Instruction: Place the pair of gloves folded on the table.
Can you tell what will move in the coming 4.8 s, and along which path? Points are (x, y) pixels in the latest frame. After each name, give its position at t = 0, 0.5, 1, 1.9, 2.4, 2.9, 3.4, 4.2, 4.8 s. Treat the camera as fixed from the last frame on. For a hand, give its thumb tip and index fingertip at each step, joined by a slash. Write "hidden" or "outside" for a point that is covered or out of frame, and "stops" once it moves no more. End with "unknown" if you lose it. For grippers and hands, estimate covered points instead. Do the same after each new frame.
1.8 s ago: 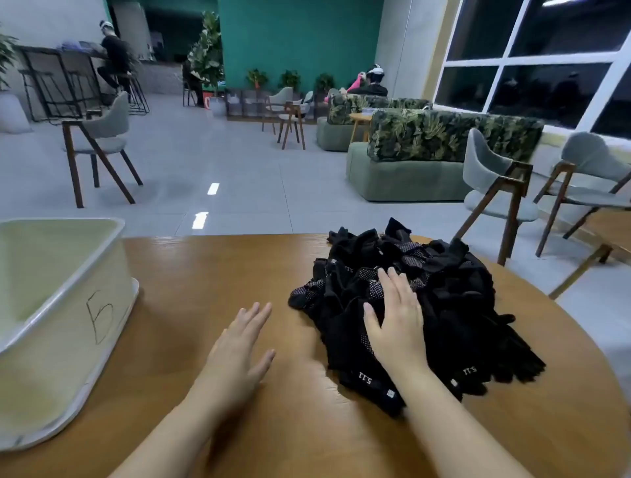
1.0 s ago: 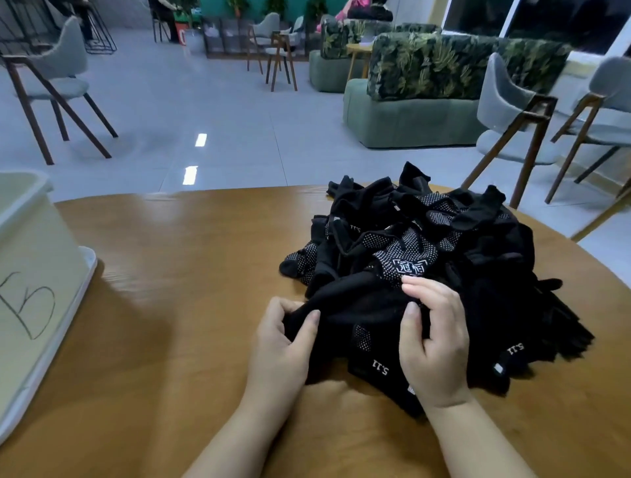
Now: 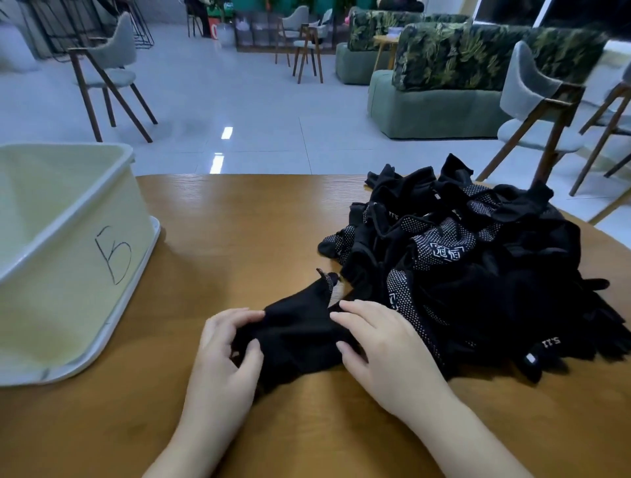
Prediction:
black dotted work glove: (296, 333) (294, 342) (302, 391) (290, 438) (309, 477) outside outside stops
black dotted work glove: (409, 306) (409, 306) (409, 306) (409, 306) (409, 306) (420, 358) (396, 406) (364, 349) (286, 369)
left hand: (256, 340)/(272, 319) (246, 360)/(271, 347) (275, 427)/(298, 421) outside/(311, 464) outside (352, 421)/(344, 358) (327, 409)/(349, 363) (331, 404)/(328, 393) (276, 395)/(242, 338)
right hand: (342, 343)/(333, 316) (335, 336)/(324, 320) (315, 370)/(311, 346) (333, 404)/(316, 387) (362, 430)/(339, 420) (424, 375)/(424, 352) (390, 432)/(383, 415) (406, 338)/(424, 326) (312, 424)/(312, 355)

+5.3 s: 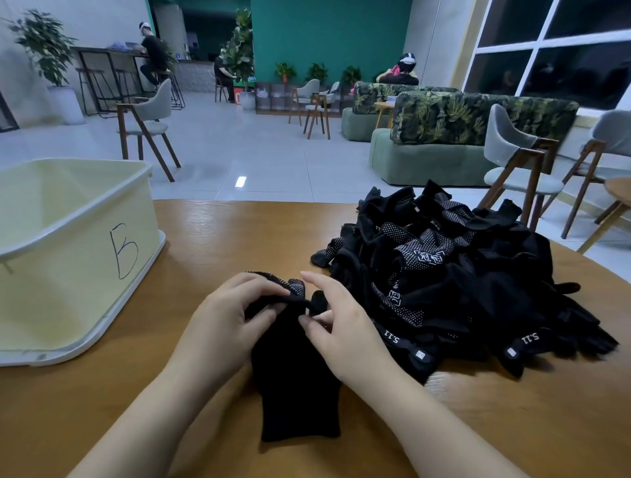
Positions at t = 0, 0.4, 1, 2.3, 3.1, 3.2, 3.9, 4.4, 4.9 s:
black dotted work glove: (296, 379) (296, 379) (296, 379) (296, 379) (296, 379) (296, 379) (293, 450) (297, 453) (289, 389)
black dotted work glove: (286, 296) (289, 274) (293, 351) (295, 362) (293, 360) (293, 363) (295, 369) (296, 374) (289, 341)
left hand: (279, 305)/(293, 295) (289, 324)/(288, 316) (288, 424)/(287, 403) (261, 309)/(271, 292) (271, 304)/(276, 291) (277, 311)/(281, 297) (252, 399)/(302, 371) (271, 419)/(292, 417) (264, 383)/(276, 358)
right hand: (300, 316)/(293, 274) (319, 314)/(295, 285) (327, 380)/(310, 360) (308, 303)/(312, 286) (293, 293)/(305, 293) (289, 302)/(297, 299) (326, 419)/(323, 421) (324, 452)/(301, 402) (312, 363)/(305, 353)

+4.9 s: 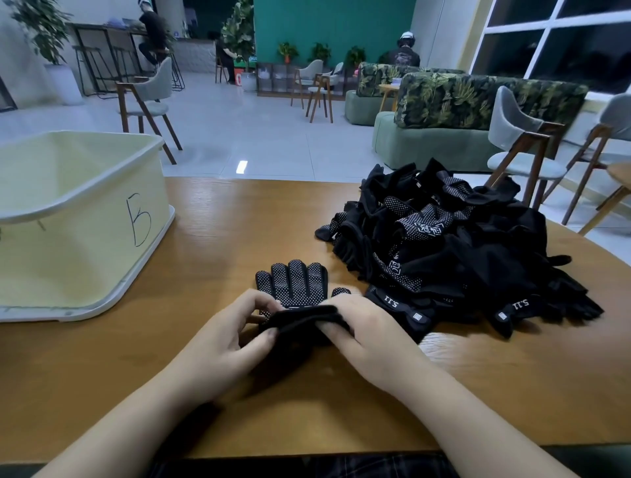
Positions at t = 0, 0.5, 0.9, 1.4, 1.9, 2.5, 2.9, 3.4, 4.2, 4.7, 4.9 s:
black dotted work glove: (299, 330) (293, 292) (297, 287) (256, 287) (218, 281) (182, 280) (164, 280) (157, 286) stops
black dotted work glove: (297, 296) (293, 279) (297, 277) (269, 285) (231, 281) (196, 280) (179, 272) (173, 286) stops
black dotted work glove: (424, 224) (424, 224) (424, 224) (424, 224) (424, 224) (424, 224) (424, 224) (424, 224) (375, 260) (321, 280) (299, 291)
left hand: (274, 333)/(284, 313) (282, 282)/(268, 258) (281, 307)/(298, 288) (217, 267)/(213, 258) (190, 271)/(202, 245) (222, 299)/(216, 262) (198, 277)/(203, 254) (304, 307)/(306, 282) (315, 316)/(309, 258) (282, 285)/(284, 279) (269, 245)/(263, 247)
right hand: (317, 319)/(310, 313) (307, 258)/(316, 247) (312, 289)/(306, 288) (300, 295)/(294, 278) (302, 294)/(294, 283) (304, 294)/(297, 284) (305, 294)/(296, 286) (388, 266)/(375, 259) (368, 265)/(380, 230) (352, 276)/(350, 245) (348, 277)/(345, 246)

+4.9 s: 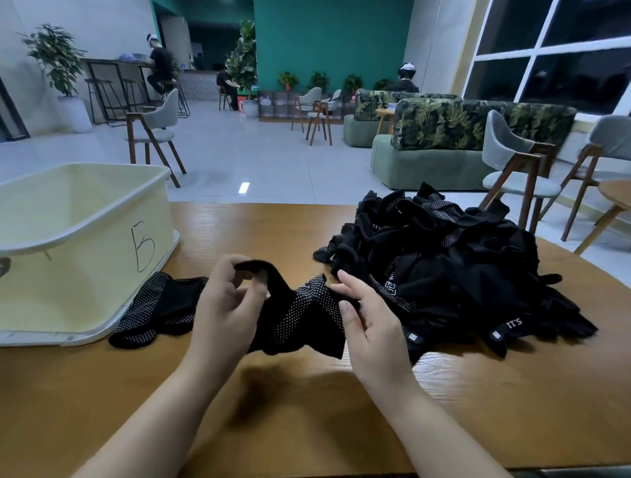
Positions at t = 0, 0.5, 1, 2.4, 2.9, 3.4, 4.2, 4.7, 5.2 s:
black dotted work glove: (296, 313) (303, 324) (309, 331) (287, 359) (293, 373) (295, 375) (290, 380) (291, 378) (276, 399)
black dotted work glove: hidden (395, 295) (395, 295) (395, 295) (395, 295) (395, 295) (369, 304) (364, 309) (313, 316)
left hand: (268, 270)/(262, 271) (270, 291)/(261, 255) (296, 330)/(291, 319) (280, 345)/(281, 301) (304, 394)/(320, 337) (301, 387)/(321, 342) (290, 368)/(302, 354) (294, 359)/(282, 360) (301, 319)/(273, 325)
right hand: (344, 299)/(339, 270) (333, 338)/(312, 335) (339, 334)/(326, 343) (319, 345)/(306, 337) (436, 324)/(427, 302) (412, 325)/(405, 314) (389, 320)/(376, 295) (384, 328)/(372, 298) (346, 307)/(331, 274)

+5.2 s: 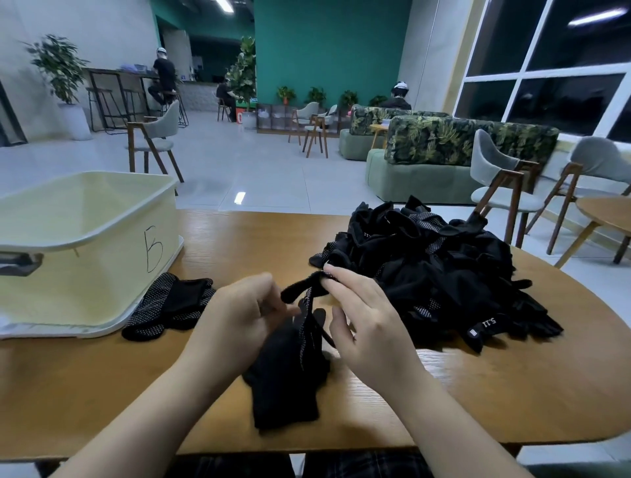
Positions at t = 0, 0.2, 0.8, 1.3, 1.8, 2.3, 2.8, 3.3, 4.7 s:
black dotted work glove: (309, 310) (299, 298) (278, 280) (275, 275) (278, 266) (281, 346) (281, 352) stops
left hand: (298, 312)/(274, 315) (304, 298)/(281, 267) (254, 266)/(251, 266) (271, 260)/(249, 176) (252, 247)/(261, 241) (241, 378)/(270, 365) (277, 410)/(289, 394) (279, 424)/(286, 414) (254, 332)/(257, 324)
right hand: (337, 302)/(325, 273) (322, 292)/(307, 264) (306, 289)/(304, 285) (300, 245)/(298, 240) (293, 264)/(290, 259) (300, 381)/(285, 363) (310, 398)/(286, 364) (322, 371)/(285, 355) (279, 300)/(287, 302)

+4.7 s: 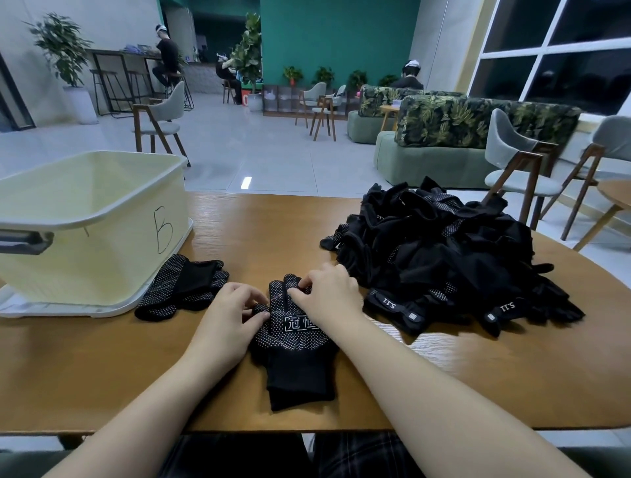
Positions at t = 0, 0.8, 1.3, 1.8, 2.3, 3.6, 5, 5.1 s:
black dotted work glove: (301, 397) (301, 397) (296, 398) (304, 397) (299, 359) (298, 311) (286, 300) (286, 298)
black dotted work glove: (296, 337) (295, 339) (302, 333) (304, 334) (301, 318) (297, 298) stops
left hand: (267, 313)/(270, 305) (274, 321)/(272, 314) (264, 350)/(284, 327) (272, 385)/(295, 372) (274, 375)/(290, 346) (286, 330)/(285, 311) (263, 271)/(250, 258) (261, 272)/(254, 265)
right hand: (291, 282)/(299, 284) (281, 317)/(284, 312) (306, 380)/(304, 380) (337, 396)/(313, 372) (316, 347)/(305, 336) (310, 299)/(313, 280) (310, 294)/(315, 276) (309, 294)/(316, 274)

